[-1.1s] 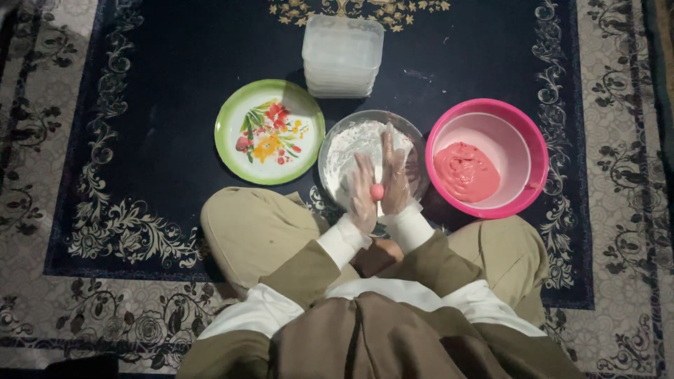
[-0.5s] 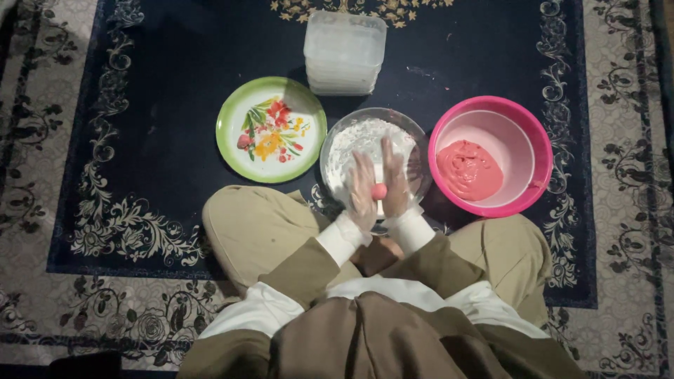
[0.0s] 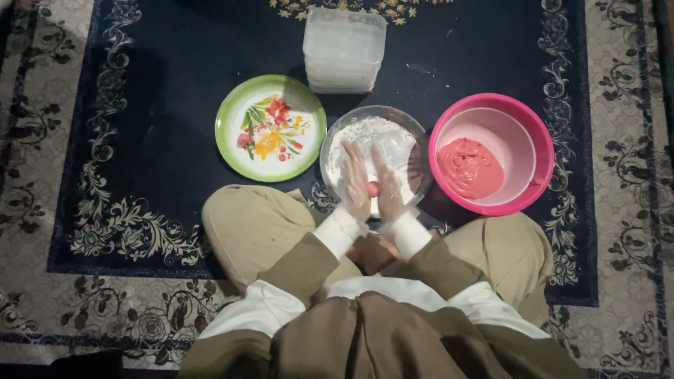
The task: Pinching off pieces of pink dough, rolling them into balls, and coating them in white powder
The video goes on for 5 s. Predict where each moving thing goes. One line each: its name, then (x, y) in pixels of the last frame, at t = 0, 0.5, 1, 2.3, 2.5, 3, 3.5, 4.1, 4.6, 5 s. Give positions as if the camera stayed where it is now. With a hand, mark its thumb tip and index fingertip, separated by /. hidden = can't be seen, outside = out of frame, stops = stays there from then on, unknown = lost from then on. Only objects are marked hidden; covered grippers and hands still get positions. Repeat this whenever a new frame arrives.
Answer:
small pink dough ball: (373, 189) (387, 170) hidden hidden (359, 199) hidden hidden hidden hidden (397, 186)
left hand: (353, 159)/(340, 139) (342, 154)/(332, 137) (336, 161)/(332, 157) (334, 167)/(332, 161) (333, 171)/(332, 162) (331, 171)/(332, 163) (334, 169)/(333, 163) (335, 171)/(332, 164) (334, 170)/(332, 164) (348, 168)/(345, 161)
right hand: (379, 169)/(372, 149) (378, 176)/(382, 159) (356, 207)/(353, 198) (356, 199)/(348, 202) (366, 210)/(369, 206) (357, 198)/(359, 194) (368, 200)/(374, 194) (382, 183)/(382, 176) (395, 176)/(393, 175) (404, 167)/(403, 174)

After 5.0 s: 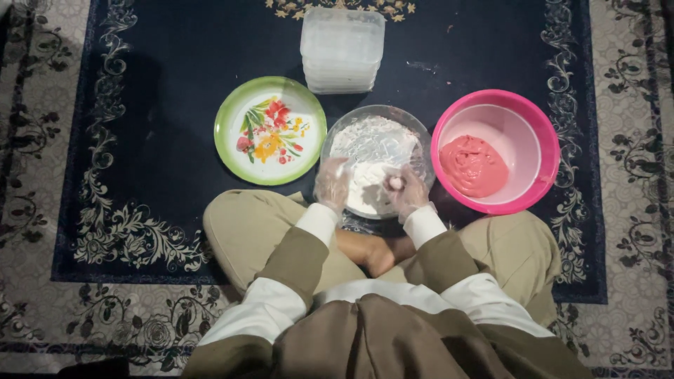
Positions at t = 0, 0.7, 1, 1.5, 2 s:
small pink dough ball: (396, 183) (384, 187) (376, 190) (378, 188) (380, 185)
left hand: (346, 165)/(343, 159) (359, 162)/(380, 158) (360, 170)/(380, 159) (365, 165)/(369, 148) (381, 174)/(343, 144)
right hand: (402, 164)/(402, 170) (375, 161)/(365, 158) (401, 159)/(373, 138) (403, 156)/(375, 142) (411, 169)/(387, 148)

